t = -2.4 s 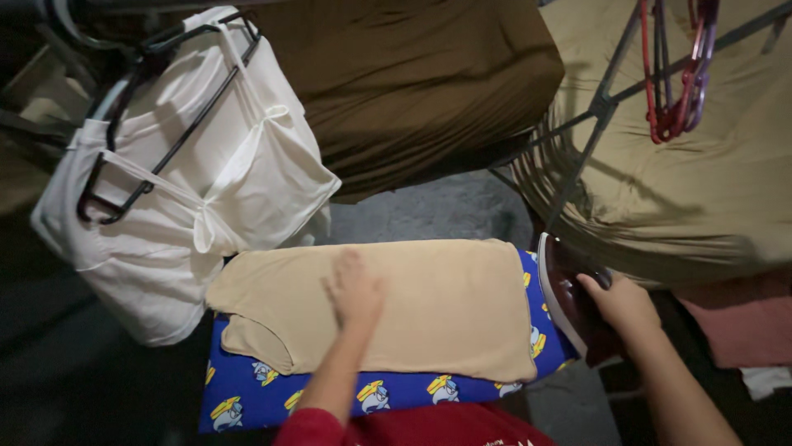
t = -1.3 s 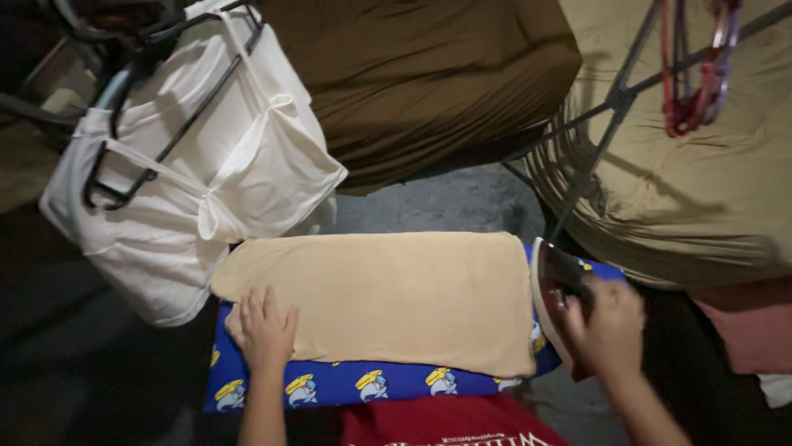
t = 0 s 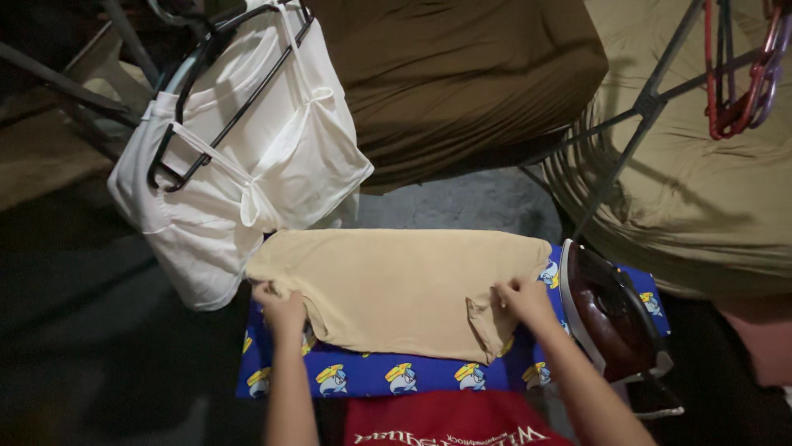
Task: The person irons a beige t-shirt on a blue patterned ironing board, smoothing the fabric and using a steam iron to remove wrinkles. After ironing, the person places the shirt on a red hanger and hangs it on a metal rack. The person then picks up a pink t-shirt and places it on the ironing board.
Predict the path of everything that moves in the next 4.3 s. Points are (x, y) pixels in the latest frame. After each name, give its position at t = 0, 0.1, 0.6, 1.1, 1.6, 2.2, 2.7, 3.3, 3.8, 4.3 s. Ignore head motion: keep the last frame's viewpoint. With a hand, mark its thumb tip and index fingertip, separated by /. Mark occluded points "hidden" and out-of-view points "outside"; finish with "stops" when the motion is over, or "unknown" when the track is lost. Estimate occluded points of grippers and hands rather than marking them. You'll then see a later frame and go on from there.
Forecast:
beige t-shirt: (398, 291) (398, 288) (412, 242) (414, 315) stops
left hand: (296, 286)/(265, 277) (303, 284)/(268, 287) (288, 233)/(281, 209) (299, 354)/(290, 332) (275, 276)/(253, 279) (290, 251)/(275, 246) (313, 245)/(290, 236) (386, 288)/(366, 255) (342, 282)/(314, 256) (341, 282)/(313, 257)
right hand: (496, 285)/(509, 287) (501, 284)/(513, 289) (556, 222)/(548, 198) (565, 370)/(550, 327) (538, 295)/(551, 279) (542, 243)/(548, 233) (502, 253)/(507, 236) (482, 289)/(505, 253) (513, 281)/(527, 255) (477, 292)/(494, 257)

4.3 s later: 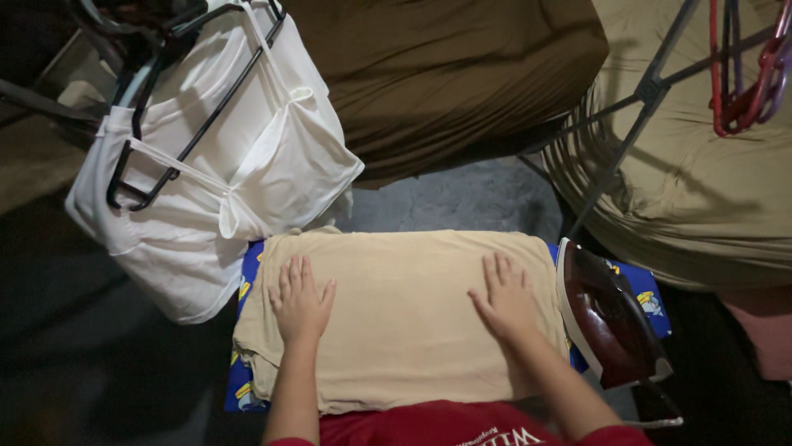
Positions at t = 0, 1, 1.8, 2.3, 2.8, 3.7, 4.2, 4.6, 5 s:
maroon steam iron: (610, 316) (601, 304) (479, 261) (375, 269) (490, 262) (380, 264) (450, 253) (500, 254) (410, 261)
left hand: (333, 283)/(303, 258) (500, 359)/(507, 314) (298, 278)/(284, 257) (293, 283)/(284, 262) (294, 282)/(284, 264) (297, 280)/(284, 262) (295, 280)/(283, 262) stops
right hand: (472, 291)/(489, 254) (607, 299)/(644, 295) (473, 268)/(481, 236) (368, 270)/(383, 246) (491, 262)/(501, 239) (373, 273)/(393, 246) (440, 260)/(454, 238) (498, 259)/(516, 237) (388, 274)/(410, 250)

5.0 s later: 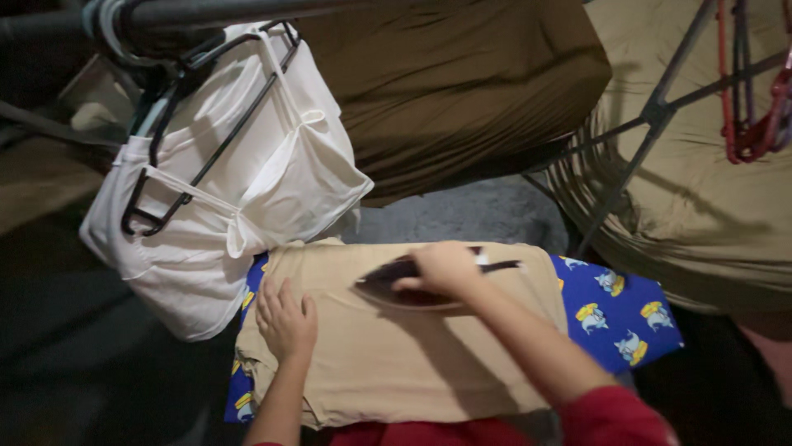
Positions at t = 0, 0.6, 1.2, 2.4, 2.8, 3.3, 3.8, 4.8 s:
maroon steam iron: (421, 281) (344, 290) (469, 287) (627, 316) (627, 311) (494, 302) (362, 317) (466, 297)
left hand: (306, 297)/(285, 279) (286, 301)/(279, 286) (300, 297)/(289, 284) (484, 324)/(487, 308) (472, 382)/(470, 338) (310, 319)/(310, 293) (290, 304)/(282, 282) (292, 303)/(283, 284)
right hand: (396, 291)/(417, 267) (313, 301)/(339, 275) (452, 284)/(479, 272) (629, 300)/(665, 299) (631, 298)/(663, 293) (501, 318)/(500, 284) (341, 332)/(356, 302) (444, 300)/(461, 276)

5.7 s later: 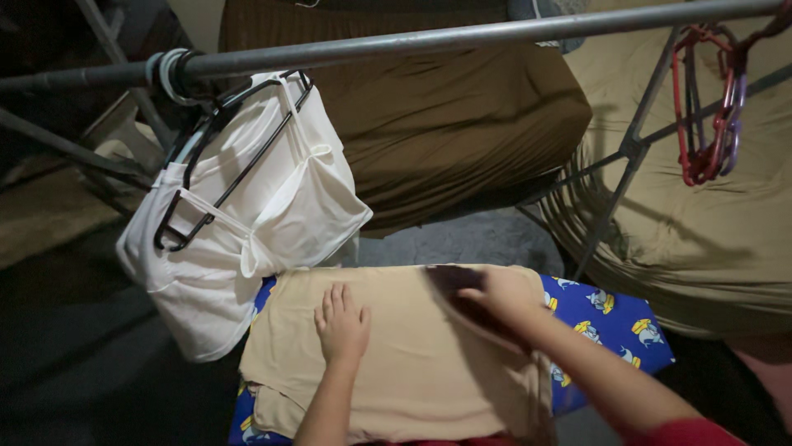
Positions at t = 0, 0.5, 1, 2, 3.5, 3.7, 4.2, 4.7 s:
maroon steam iron: (480, 306) (496, 306) (425, 302) (513, 328) (440, 329) (418, 330) (451, 321) (570, 331)
left hand: (365, 310)/(343, 287) (379, 312)/(350, 283) (372, 300)/(352, 276) (369, 300)/(355, 273) (372, 307)/(364, 281) (361, 302)/(362, 281) (366, 299)/(356, 277) (369, 301)/(356, 277)
right hand: (465, 298)/(480, 284) (486, 305)/(510, 289) (405, 289)/(427, 273) (511, 317)/(516, 286) (433, 326)/(436, 302) (403, 319)/(411, 297) (428, 305)/(440, 293) (566, 298)/(587, 300)

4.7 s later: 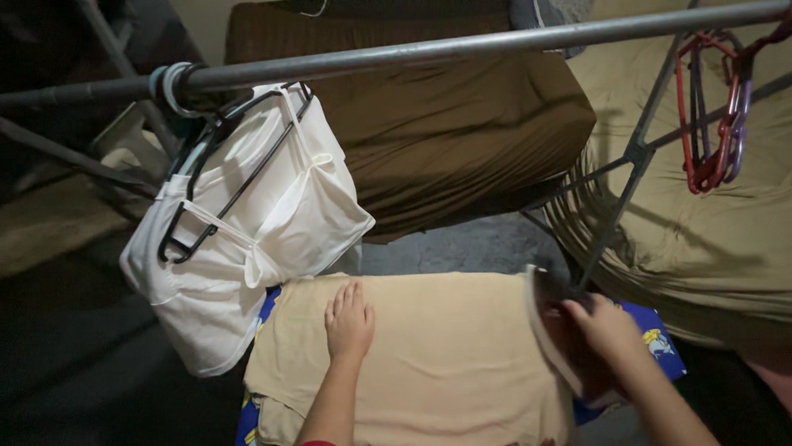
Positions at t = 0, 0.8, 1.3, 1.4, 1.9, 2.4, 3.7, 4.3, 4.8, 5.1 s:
maroon steam iron: (572, 338) (605, 336) (591, 358) stops
left hand: (370, 307)/(357, 282) (357, 313)/(345, 288) (329, 319)/(284, 302) (330, 321)/(290, 301) (317, 327)/(297, 303) (307, 342)/(288, 311) (313, 324)/(272, 315) (300, 329)/(289, 327) (311, 298)/(300, 281) (350, 285)/(340, 278)
right hand: (568, 303)/(589, 306) (592, 338)/(616, 320) (540, 365)/(585, 362) (539, 362)/(583, 363) (516, 342)/(518, 337) (534, 344)/(523, 339) (499, 303)/(533, 295) (532, 349)/(540, 359) (507, 290)/(523, 296) (495, 277)/(511, 271)

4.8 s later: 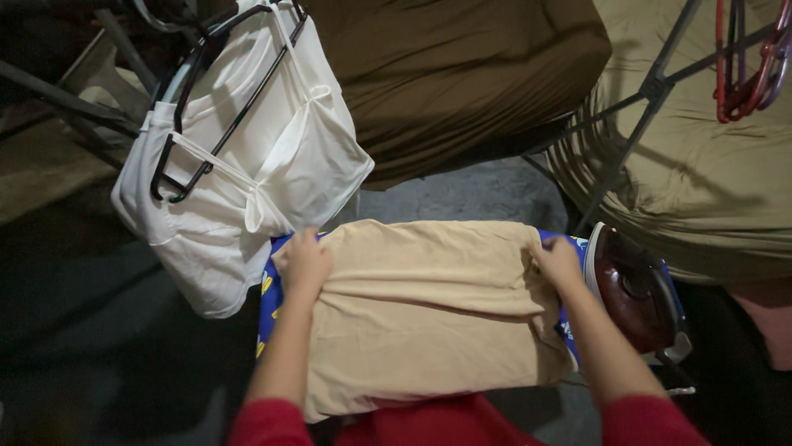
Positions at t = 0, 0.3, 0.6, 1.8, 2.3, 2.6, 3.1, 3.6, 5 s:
beige t-shirt: (427, 312) (430, 312) (435, 308) (429, 316) (450, 352) (442, 335) (448, 315) (443, 315) (435, 313)
left hand: (326, 247)/(314, 230) (365, 233)/(354, 226) (363, 229)/(347, 223) (354, 233)/(354, 238) (322, 316)/(327, 318) (345, 239)/(342, 242) (352, 233)/(341, 234) (364, 240)/(358, 228) (326, 287)/(313, 284)
right hand: (525, 241)/(540, 247) (513, 227)/(529, 222) (529, 223)/(532, 217) (530, 216)/(528, 222) (611, 275)/(596, 275) (586, 211)/(578, 215) (545, 207)/(554, 208) (523, 215)/(535, 199) (553, 268)/(555, 264)

